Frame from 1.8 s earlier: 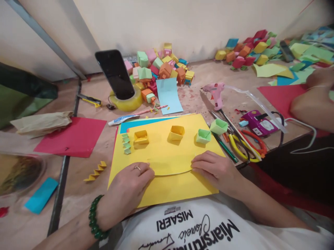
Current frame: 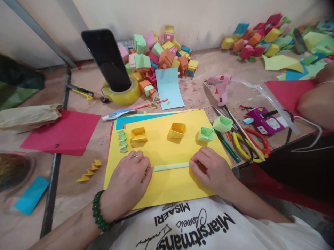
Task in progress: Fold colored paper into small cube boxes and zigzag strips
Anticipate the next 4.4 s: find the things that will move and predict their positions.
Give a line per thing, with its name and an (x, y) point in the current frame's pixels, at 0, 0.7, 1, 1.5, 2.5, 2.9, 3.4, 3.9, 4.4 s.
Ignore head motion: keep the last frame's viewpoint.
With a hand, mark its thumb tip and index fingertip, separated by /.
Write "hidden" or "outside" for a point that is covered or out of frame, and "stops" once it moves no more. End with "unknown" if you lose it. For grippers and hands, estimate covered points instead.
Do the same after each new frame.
yellow and pale green paper strip: (171, 162) (170, 164) (170, 164) (173, 163) (166, 224) (171, 168) (171, 168) (172, 165) (172, 165)
left hand: (149, 163)/(146, 173) (153, 174)/(166, 168) (138, 182)/(153, 172) (147, 178)/(153, 176) (159, 211)/(177, 209) (152, 177)/(163, 173) (157, 177)/(159, 177) (154, 170)/(156, 174) (153, 167)/(151, 175)
right hand: (195, 160)/(196, 167) (184, 173)/(176, 170) (200, 173)/(191, 171) (213, 171)/(205, 175) (184, 196)/(175, 193) (183, 169)/(185, 170) (192, 169)/(184, 168) (191, 165)/(190, 166) (193, 161)/(190, 159)

